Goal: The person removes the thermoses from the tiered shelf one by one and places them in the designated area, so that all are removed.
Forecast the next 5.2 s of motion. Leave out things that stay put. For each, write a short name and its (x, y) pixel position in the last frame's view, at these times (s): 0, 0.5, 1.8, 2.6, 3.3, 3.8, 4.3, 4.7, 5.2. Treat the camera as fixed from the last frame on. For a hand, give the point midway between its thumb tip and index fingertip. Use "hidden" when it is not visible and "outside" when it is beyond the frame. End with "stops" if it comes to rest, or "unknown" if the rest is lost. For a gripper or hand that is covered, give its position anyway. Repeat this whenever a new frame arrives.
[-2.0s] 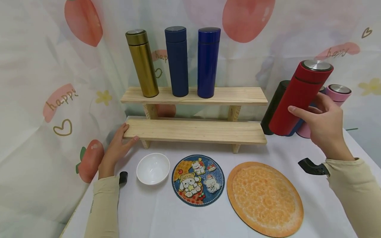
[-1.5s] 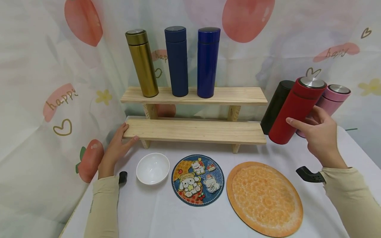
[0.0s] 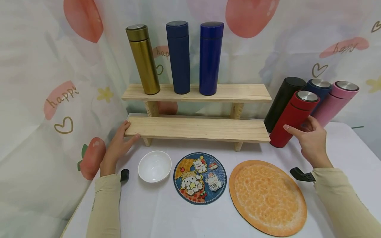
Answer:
right hand: (298, 118) (300, 118) (289, 99) (242, 84) (229, 65) (220, 62) (215, 62) (214, 62) (221, 64)

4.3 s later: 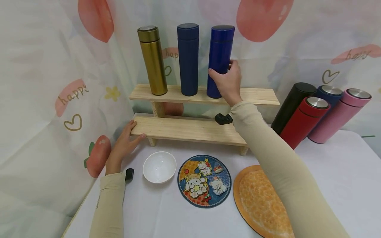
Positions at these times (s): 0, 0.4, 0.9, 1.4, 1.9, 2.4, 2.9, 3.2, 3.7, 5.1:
glossy royal blue thermos: (219, 61) (220, 63) (226, 63) (241, 70) (255, 82) (272, 94) (288, 105) (297, 109) (324, 108) (353, 123)
right hand: (224, 64) (223, 65) (230, 67) (243, 73) (257, 84) (273, 96) (285, 106) (293, 111) (316, 111) (344, 122)

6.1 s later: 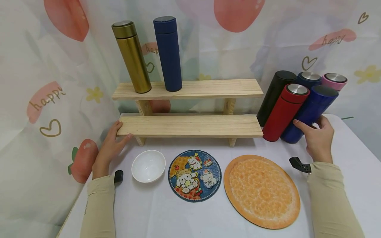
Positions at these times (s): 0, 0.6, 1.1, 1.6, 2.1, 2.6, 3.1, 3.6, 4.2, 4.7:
right hand: (308, 115) (308, 116) (334, 104) (335, 91) (280, 94) (232, 89) (208, 78) (190, 66) (178, 55) unknown

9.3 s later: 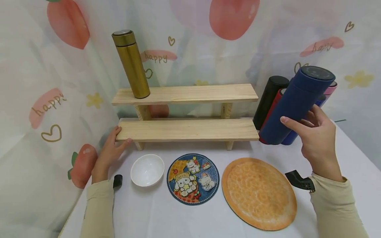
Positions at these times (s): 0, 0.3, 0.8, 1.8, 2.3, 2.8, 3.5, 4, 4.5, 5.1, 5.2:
matte navy thermos: (296, 105) (313, 102) (343, 103) (331, 116) (325, 118) (322, 118) (303, 119) stops
right hand: (297, 109) (314, 105) (346, 107) (332, 117) (325, 118) (325, 118) (349, 109) (313, 105) (268, 109) (223, 108) (220, 107)

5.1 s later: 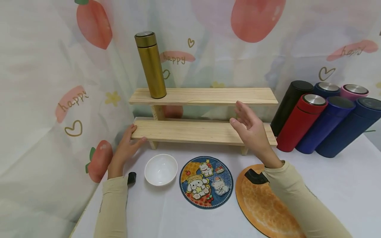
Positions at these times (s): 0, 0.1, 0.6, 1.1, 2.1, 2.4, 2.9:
right hand: (241, 111) (237, 110) (222, 105) (203, 98) (178, 80) (170, 75) unknown

